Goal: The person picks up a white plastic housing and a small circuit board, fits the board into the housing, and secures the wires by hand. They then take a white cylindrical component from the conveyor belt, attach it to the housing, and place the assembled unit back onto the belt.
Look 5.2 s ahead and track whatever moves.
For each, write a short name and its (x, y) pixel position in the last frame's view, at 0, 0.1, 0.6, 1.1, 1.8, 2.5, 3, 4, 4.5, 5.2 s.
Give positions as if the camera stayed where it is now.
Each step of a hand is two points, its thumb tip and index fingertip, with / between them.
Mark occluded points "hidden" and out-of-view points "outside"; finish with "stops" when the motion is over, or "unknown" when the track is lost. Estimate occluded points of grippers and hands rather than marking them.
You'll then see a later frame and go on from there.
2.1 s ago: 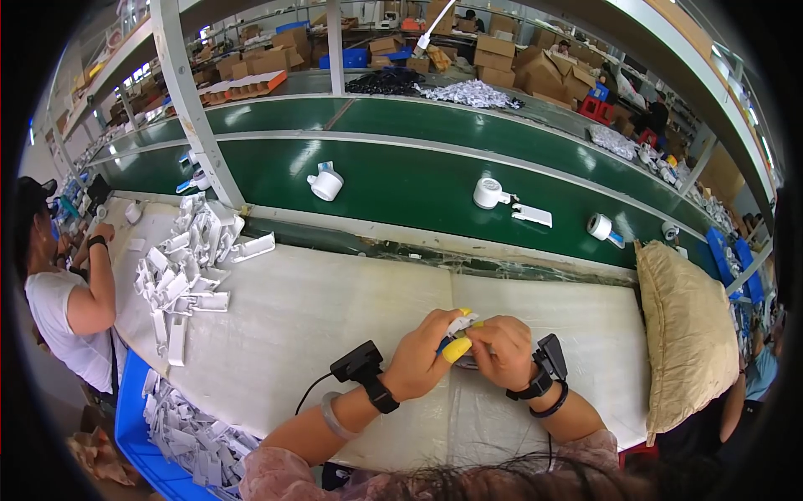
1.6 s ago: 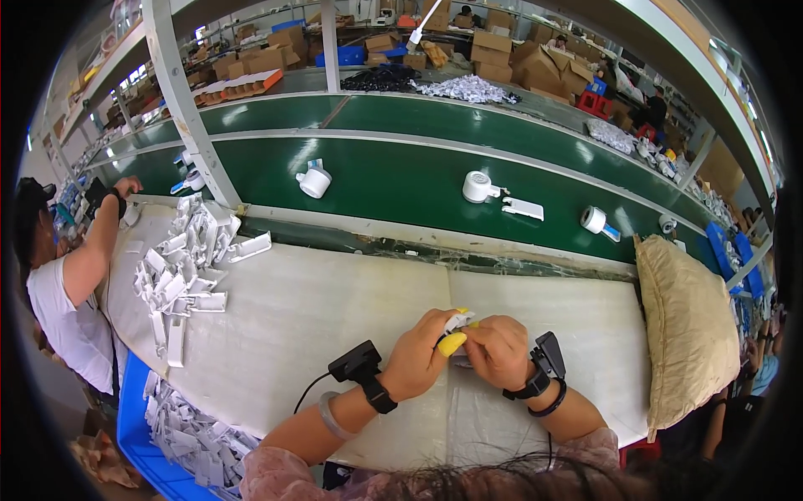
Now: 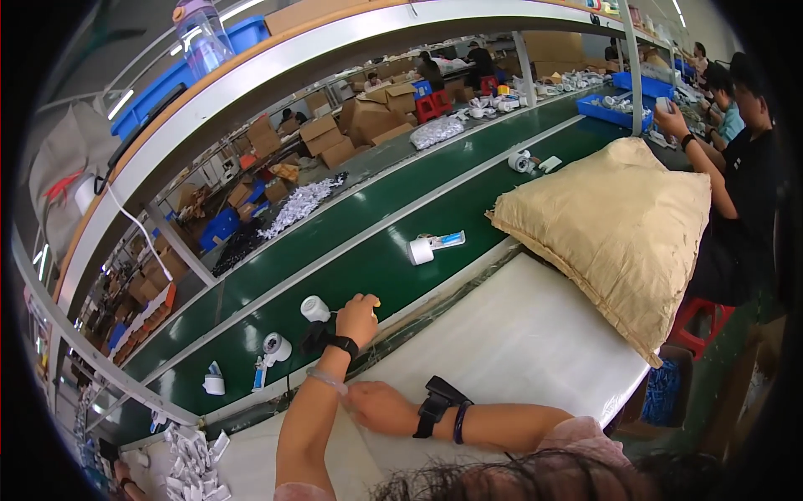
white mini fan with open handle and blue battery: (322, 311) (317, 316) (356, 428) (359, 423) (316, 437) (320, 437) (325, 440) (325, 435) stops
left hand: (365, 317)/(368, 304) (348, 328)/(355, 310) (344, 447)/(333, 428) (371, 440)/(354, 419) (348, 433)/(337, 416) (333, 424)/(337, 412) (344, 428)/(348, 414) (351, 437)/(349, 418) stops
right hand: (357, 416)/(350, 404) (360, 402)/(353, 388) (363, 401)/(352, 392) (375, 412)/(355, 410) (363, 448)/(352, 434) (373, 440)/(365, 432) (365, 424)/(359, 418) (366, 428)/(355, 426) stops

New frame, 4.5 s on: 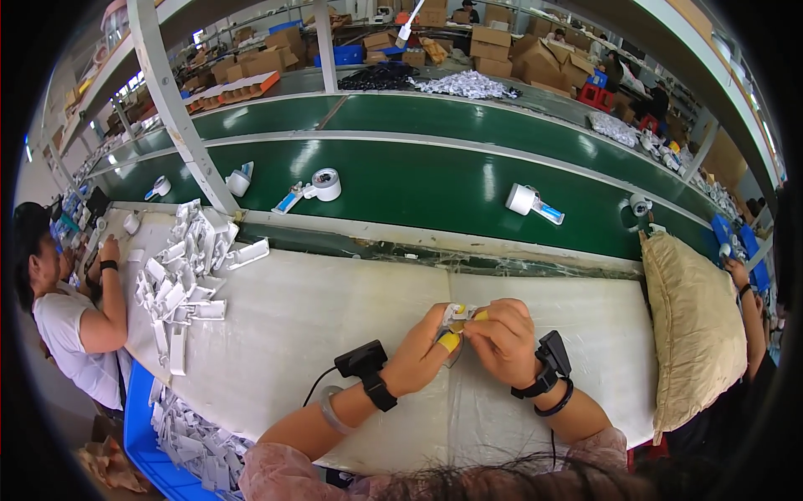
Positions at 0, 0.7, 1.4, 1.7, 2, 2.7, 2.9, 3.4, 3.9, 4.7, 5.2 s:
white mini fan with open handle and blue battery: (457, 324) (456, 327) (458, 327) (462, 322) (454, 325) (434, 262) (401, 209) (326, 184) stops
left hand: (452, 337)/(462, 314) (460, 335)/(462, 312) (454, 339)/(460, 320) (448, 330)/(455, 319) (429, 304)/(439, 302) (414, 220)/(424, 234) (369, 199)/(351, 189) (442, 341)/(457, 329) (446, 329)/(459, 321) (425, 311)/(437, 317) (429, 362)/(441, 342)
right hand: (472, 334)/(472, 327) (470, 332)/(473, 328) (469, 337)/(470, 331) (465, 333)/(468, 327) (458, 327)/(463, 303) (481, 299)/(482, 286) (471, 307)/(472, 302) (478, 311)/(478, 305) (483, 312)/(481, 306) (544, 266)/(537, 269) (475, 318)/(474, 295)

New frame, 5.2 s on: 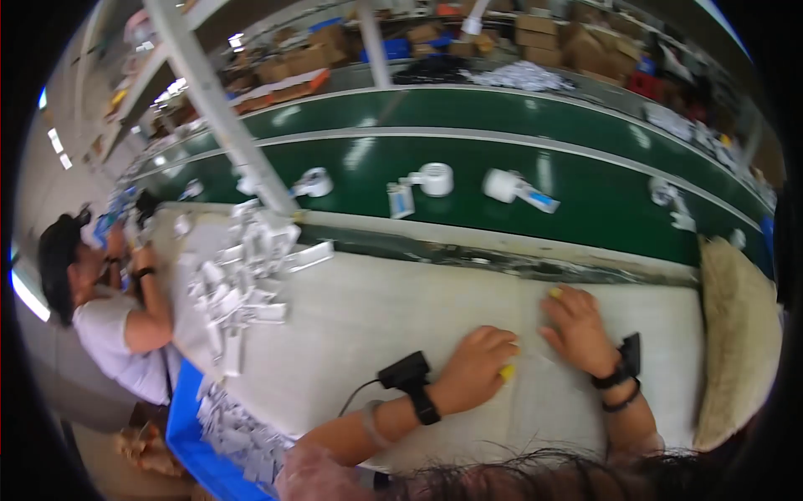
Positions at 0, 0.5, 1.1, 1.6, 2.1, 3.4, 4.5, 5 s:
white mini fan with open handle and blue battery: (516, 189) (516, 189) (514, 186) (514, 203) (533, 303) (510, 335) (517, 354) (520, 351)
left hand: (504, 371)/(519, 351) (509, 367)/(525, 346) (518, 361)/(534, 340) (520, 359)/(533, 337) (516, 336)/(523, 323) (501, 338)/(508, 315) (513, 350)/(524, 335) (513, 354)/(526, 332)
right hand: (552, 327)/(554, 303) (553, 326)/(554, 300) (537, 207)/(547, 186) (552, 247)/(566, 220) (523, 351)/(533, 330) (533, 361)/(532, 353) (540, 357)/(545, 352) (539, 355)/(543, 350)

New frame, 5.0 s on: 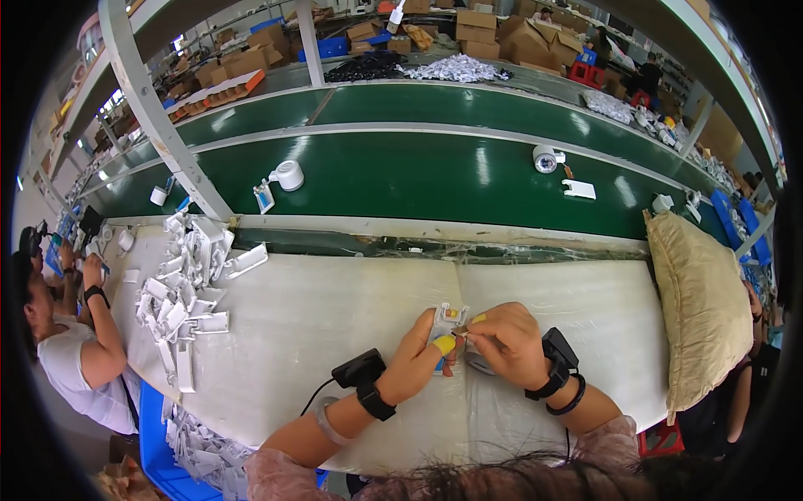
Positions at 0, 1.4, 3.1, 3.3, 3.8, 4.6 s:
white mini fan with open handle and blue battery: (452, 336) (456, 337) (459, 340) (459, 340) (461, 340) (466, 343)
left hand: (447, 340)/(456, 317) (455, 349)/(456, 329) (465, 356)/(458, 323) (464, 356)/(457, 322) (461, 353)/(458, 322) (463, 343)/(467, 326)

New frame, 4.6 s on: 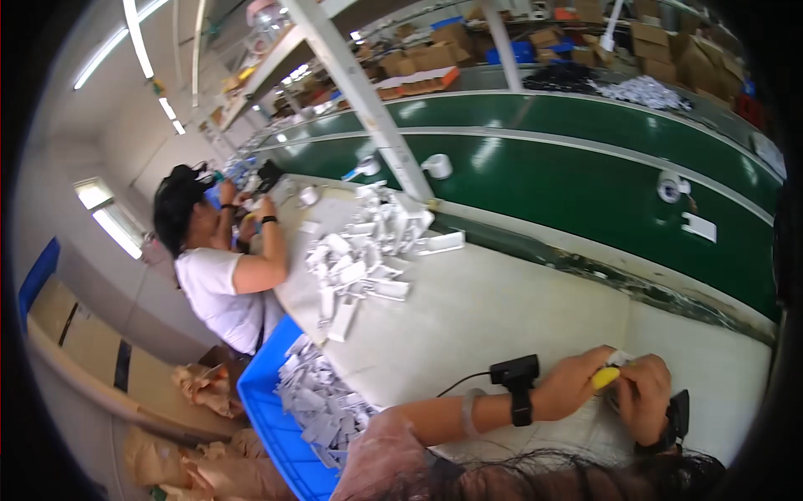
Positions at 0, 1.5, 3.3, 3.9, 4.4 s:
white mini fan with open handle and blue battery: (615, 369) (678, 216) stops
white mini fan with open handle and blue battery: (683, 203) (683, 203) (666, 404) (665, 442) (661, 421)
left hand: (605, 373)/(614, 358) (579, 351)/(592, 337) (590, 359)/(591, 357) (572, 416)/(591, 401) (589, 366)/(598, 356)
right hand: (620, 379)/(624, 376) (651, 305)/(655, 277) (576, 401)/(581, 391) (608, 392)/(614, 380) (620, 389)/(627, 380)

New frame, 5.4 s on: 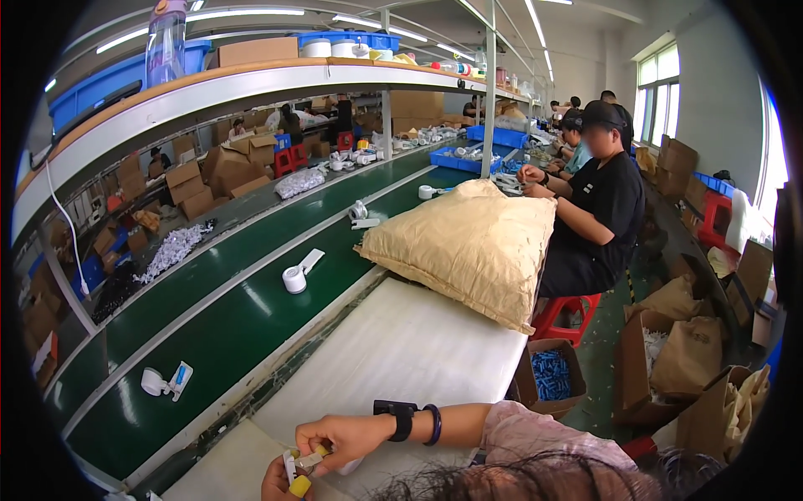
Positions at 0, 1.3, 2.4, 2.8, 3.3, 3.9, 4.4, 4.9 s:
white mini fan with open handle and blue battery: (302, 467) (297, 470) (287, 475) stops
right hand: (319, 471)/(312, 457) (310, 457)/(308, 449) (326, 463)/(316, 462) stops

